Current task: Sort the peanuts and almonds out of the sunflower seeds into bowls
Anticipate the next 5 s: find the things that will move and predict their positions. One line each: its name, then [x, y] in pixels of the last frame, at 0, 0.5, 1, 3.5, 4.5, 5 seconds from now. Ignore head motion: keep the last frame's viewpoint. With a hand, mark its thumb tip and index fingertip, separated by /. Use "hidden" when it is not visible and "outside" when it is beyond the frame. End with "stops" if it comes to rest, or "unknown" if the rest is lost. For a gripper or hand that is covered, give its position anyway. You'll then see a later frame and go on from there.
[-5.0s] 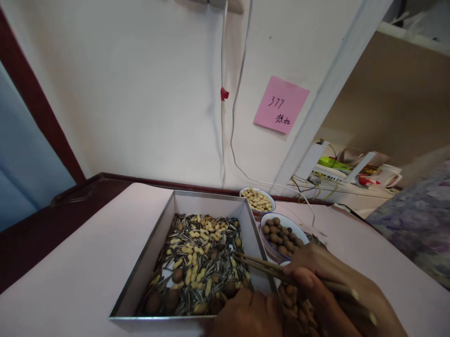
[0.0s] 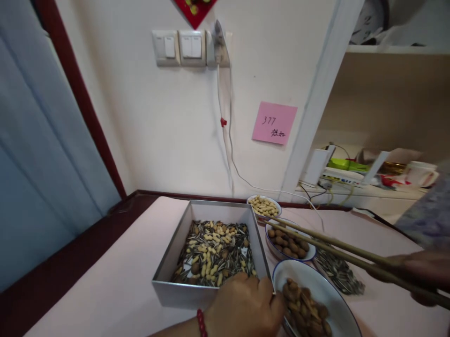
pair of wooden chopsticks: hidden hidden [282, 237] [271, 255] [288, 247] [297, 250]
left hand: [280, 305]/[272, 308] [267, 295]/[260, 287] [242, 286]/[235, 302] [247, 289]/[242, 286] [244, 287]/[244, 282] unknown

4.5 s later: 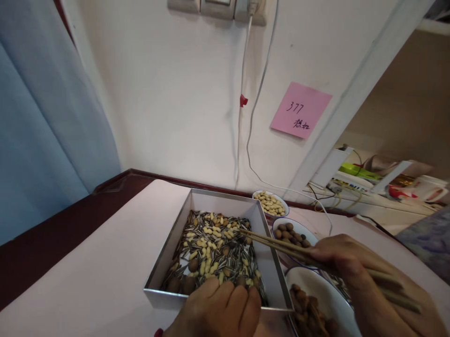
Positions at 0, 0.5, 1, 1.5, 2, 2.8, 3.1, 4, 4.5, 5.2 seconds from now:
pair of wooden chopsticks: [320, 263] [342, 273] [376, 289] [268, 276] [260, 278] [341, 239] [325, 229] [273, 270] [323, 265] [341, 258]

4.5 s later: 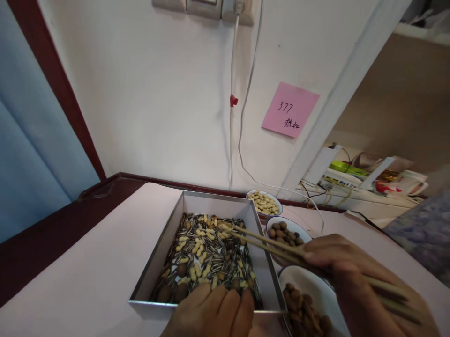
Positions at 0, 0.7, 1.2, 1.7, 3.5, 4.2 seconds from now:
pair of wooden chopsticks: [313, 264] [331, 256] [289, 273] [285, 272] [304, 271] [270, 274]
right hand: [331, 262]/[308, 265] [355, 250]/[330, 247] [285, 267]/[287, 291] [280, 264]/[285, 290] [316, 270]/[301, 275] [271, 267]/[271, 289]

